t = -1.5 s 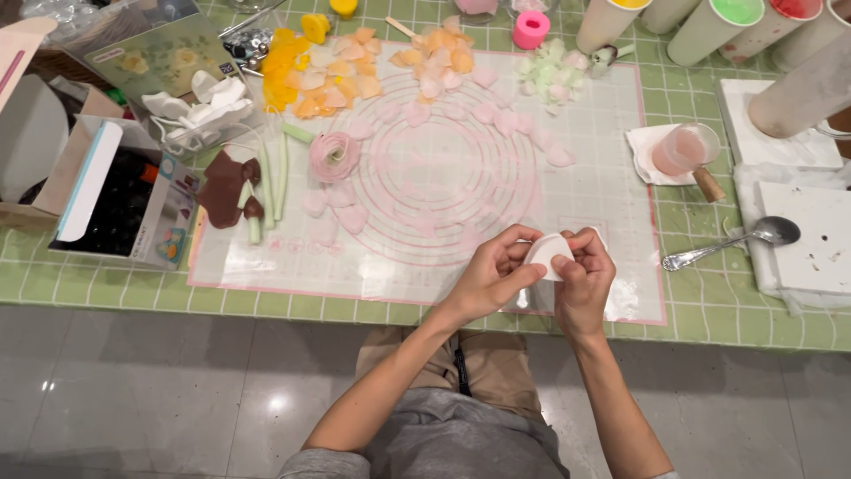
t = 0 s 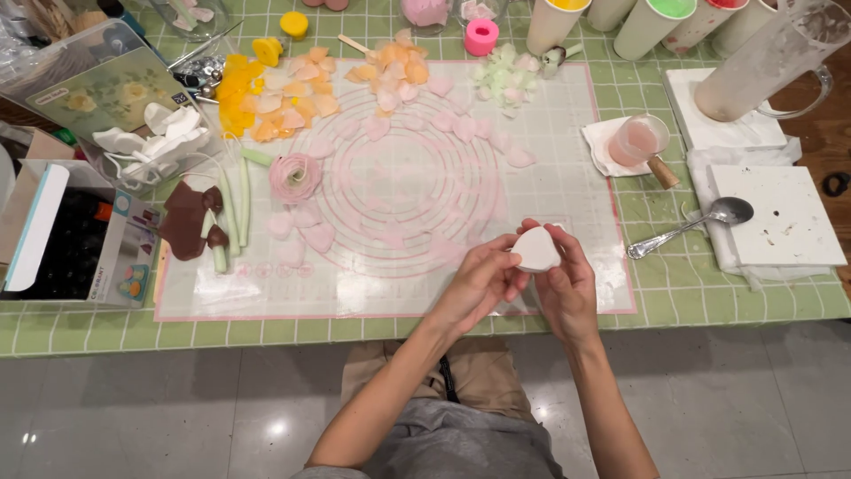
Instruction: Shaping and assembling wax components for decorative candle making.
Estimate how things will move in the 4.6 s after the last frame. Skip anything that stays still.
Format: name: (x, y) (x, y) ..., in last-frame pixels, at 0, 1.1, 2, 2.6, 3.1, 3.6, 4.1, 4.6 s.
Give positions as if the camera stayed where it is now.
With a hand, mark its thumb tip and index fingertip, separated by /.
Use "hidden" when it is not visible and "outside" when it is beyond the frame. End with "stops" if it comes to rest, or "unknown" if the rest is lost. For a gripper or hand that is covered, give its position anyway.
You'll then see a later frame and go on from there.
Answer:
white petal mold top half: (535, 247) (532, 272) (518, 272) stops
white petal mold bottom half: (539, 257) (573, 265) (589, 283) hidden hidden hidden hidden hidden
pink wax petal: hidden (573, 262) (533, 252) (530, 254) (535, 255) (567, 133) (517, 137) (517, 137)
left hand: (517, 254)/(535, 244) (534, 262)/(545, 240) (532, 238)/(533, 210) (528, 240)/(531, 214) (530, 239)/(533, 214) (495, 241)/(500, 222) (523, 316)/(523, 309) (404, 251)/(407, 239)
right hand: (556, 272)/(546, 227) (598, 271)/(575, 243) (558, 273)/(568, 270) (544, 266)/(548, 258) (542, 257)/(551, 250) (578, 147)/(584, 145) (558, 161)/(561, 150) (549, 258)/(565, 218)

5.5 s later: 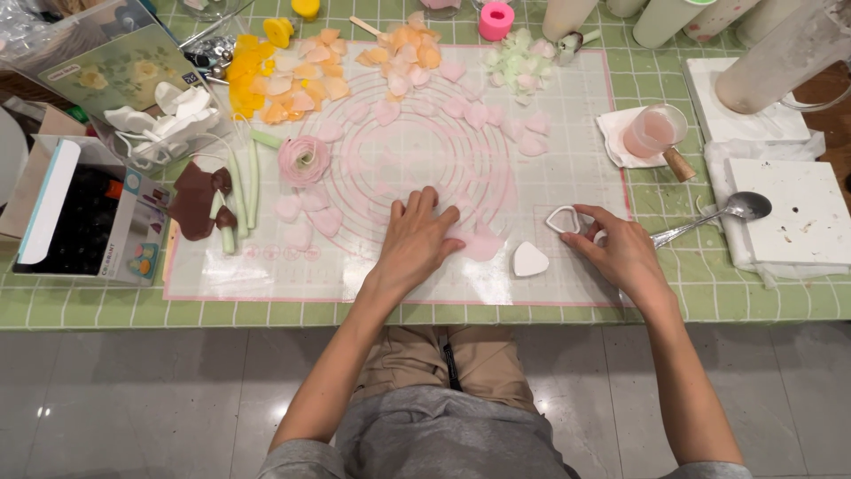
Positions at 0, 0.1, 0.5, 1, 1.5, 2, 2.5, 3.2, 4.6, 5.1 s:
thin pink wax sheet scraps: (476, 232) (477, 232) (477, 235) (432, 160) (418, 164) (368, 161) (460, 217) (516, 188) (610, 212) (582, 224)
pink wax petal: (312, 200) (312, 200) (312, 200) (312, 200) (312, 200) (312, 200) (312, 200) (312, 200) (317, 178) (422, 150)
left hand: (462, 246)/(454, 221) (467, 252)/(457, 217) (463, 240)/(453, 233) (417, 147)/(415, 157) (416, 108)/(423, 123) (346, 87)/(353, 95) (432, 241)/(427, 194) (508, 212)/(512, 181) (334, 186)/(319, 184) (347, 157)/(343, 147)
right hand: (565, 240)/(578, 210) (563, 240)/(578, 208) (581, 231)/(592, 201) (578, 236)/(584, 202) (435, 237)/(483, 137) (442, 174)/(432, 180) (514, 155)/(500, 158) (573, 173)/(523, 155) (627, 176)/(622, 147) (602, 191)/(588, 187)

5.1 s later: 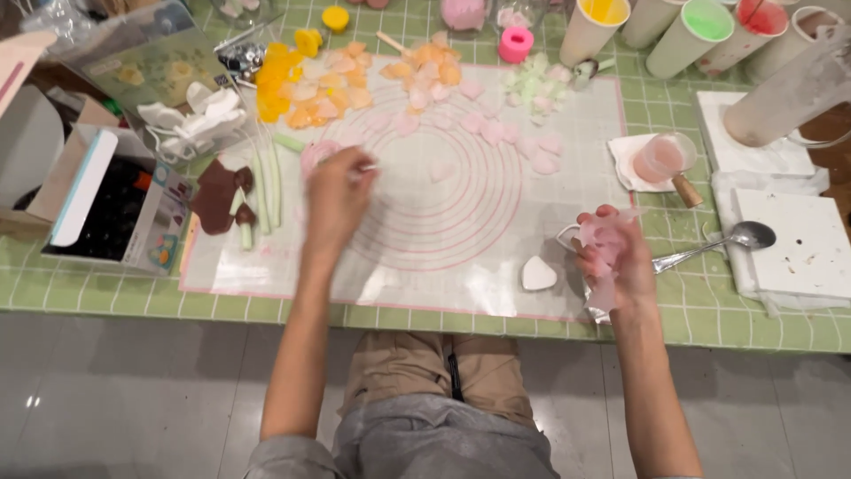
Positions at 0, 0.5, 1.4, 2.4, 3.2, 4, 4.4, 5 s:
thin pink wax sheet scraps: (604, 250) (453, 252) hidden (579, 158) (621, 200) (667, 160) (703, 123) (698, 142)
small glass pot with wooden handle: (664, 157) (664, 157) (664, 157) (664, 157) (664, 157) (664, 157) (682, 138) (667, 158)
pink wax petal: (342, 228) (342, 228) hidden (341, 239) (388, 161) stops
left hand: (373, 174)/(370, 163) (309, 217)/(297, 200) (339, 163)/(337, 154) (340, 248)/(340, 227) (562, 189)/(572, 174) (666, 139)/(672, 128) (712, 111)/(708, 72) (703, 144)/(705, 116)
right hand: (619, 219)/(605, 214) (446, 229)/(429, 222) (357, 219)/(358, 211) (588, 122)/(587, 112) (660, 188)/(667, 164) (718, 190)/(734, 159) (713, 199)/(716, 184) (677, 194)/(707, 170)

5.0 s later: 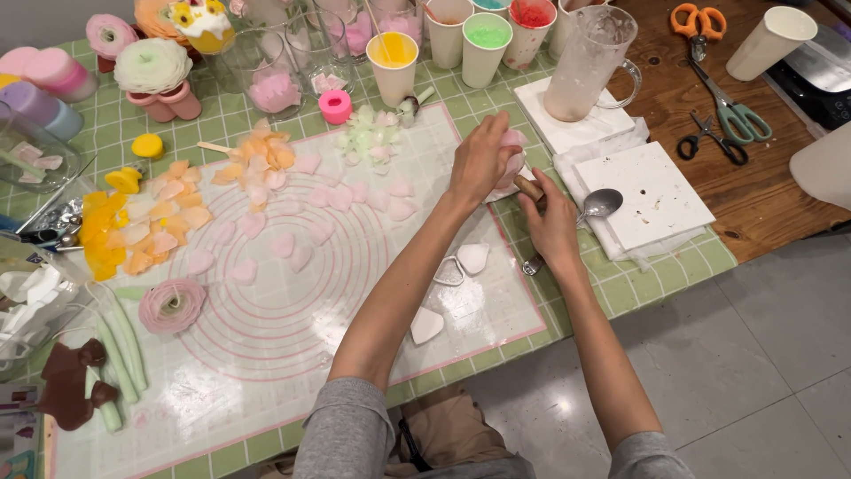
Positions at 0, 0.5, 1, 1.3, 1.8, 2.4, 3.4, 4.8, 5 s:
thin pink wax sheet scraps: (512, 149) (514, 152) (510, 160) (507, 161) (505, 166) (501, 155) (503, 147) outside outside
small glass pot with wooden handle: (509, 160) (510, 160) (508, 163) (504, 164) (503, 167) (500, 156) (498, 167) (831, 26) outside
left hand: (518, 148)/(506, 124) (527, 155)/(507, 143) (509, 157)/(504, 154) (498, 155)/(498, 137) (507, 149)/(505, 144) (491, 118)/(484, 119) (486, 93)/(490, 85) outside/(705, 12) outside/(690, 4)
right hand: (519, 197)/(534, 167) (526, 193)/(534, 171) (525, 193)/(530, 178) (524, 194)/(530, 178) (524, 194)/(529, 180) (523, 191)/(530, 175) (530, 187)/(532, 184) outside outside

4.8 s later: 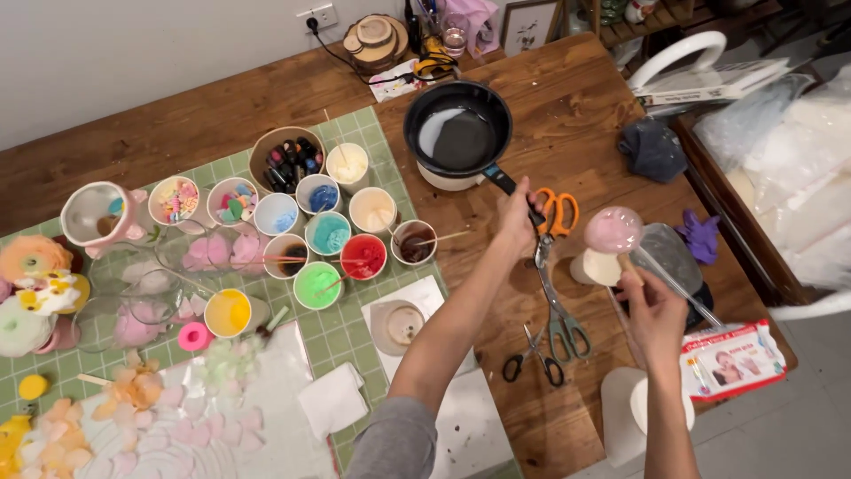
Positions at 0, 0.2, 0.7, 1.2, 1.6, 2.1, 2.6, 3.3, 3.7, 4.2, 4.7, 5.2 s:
thin pink wax sheet scraps: (613, 229) (599, 181) (525, 140) (471, 136) hidden hidden hidden hidden hidden hidden (465, 124) (465, 124)
small glass pot with wooden handle: (613, 232) (600, 182) (525, 140) (471, 137) hidden hidden hidden hidden hidden hidden (466, 125) (466, 125)
black saucepan: (457, 129) (453, 122) (448, 40) (433, 59) (434, 99) (497, 237) (513, 401) (494, 389) (489, 382) (498, 377) (473, 386) (473, 386)
metal spoon: (399, 427) (399, 427) (399, 427) (399, 427) (399, 427) (399, 427) (399, 427) (421, 417) (410, 413) (397, 381) (409, 395) (379, 403)
left hand: (526, 178)/(527, 187) (501, 180)/(503, 195) (484, 128)/(484, 144) (434, 159)/(437, 172) (422, 216)/(423, 229) (443, 359)/(438, 372) outside (419, 449)/(428, 442) (395, 429)/(394, 422) (380, 404)/(379, 399) (401, 413)/(394, 401) (295, 400)/(293, 394)
right hand: (628, 276)/(624, 269) (610, 227)/(608, 223) (542, 170)/(543, 168) (485, 154)/(484, 155) (501, 169)/(513, 159) (567, 344)/(561, 343) outside (467, 474)/(453, 469) (479, 476)/(465, 473) (505, 471)/(492, 470) (545, 449)/(544, 462) (405, 386)/(397, 372)

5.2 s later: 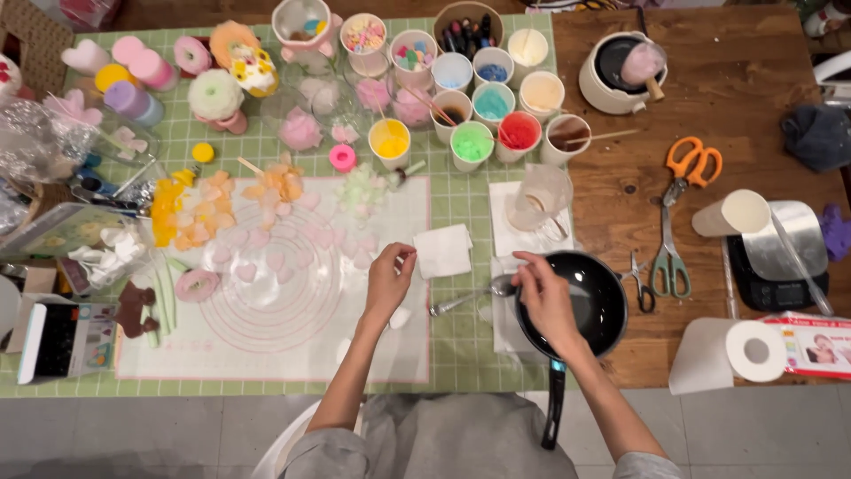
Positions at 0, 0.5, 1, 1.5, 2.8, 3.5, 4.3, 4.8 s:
paper cup of pale peach wax: (541, 93) (541, 93) (541, 93) (547, 76) (534, 38) (519, 6) (517, 116) (517, 154)
wooden stirring stick: hidden hidden hidden hidden (597, 6) (581, 73) (576, 52) (576, 52)
left hand: (414, 256)/(412, 251) (414, 143)/(413, 118) (523, 111)/(552, 81) (543, 117)/(560, 60) (524, 83)/(545, 5) (530, 43)/outside (527, 161)/(522, 88) (522, 187)/(524, 105)
right hand: (521, 272)/(515, 259) (550, 191)/(546, 177) (590, 111)/(593, 97) (543, 119)/(558, 67) (637, 59)/(637, 63) (592, 85)/(590, 89) (585, 132)/(604, 100) (508, 203)/(532, 139)

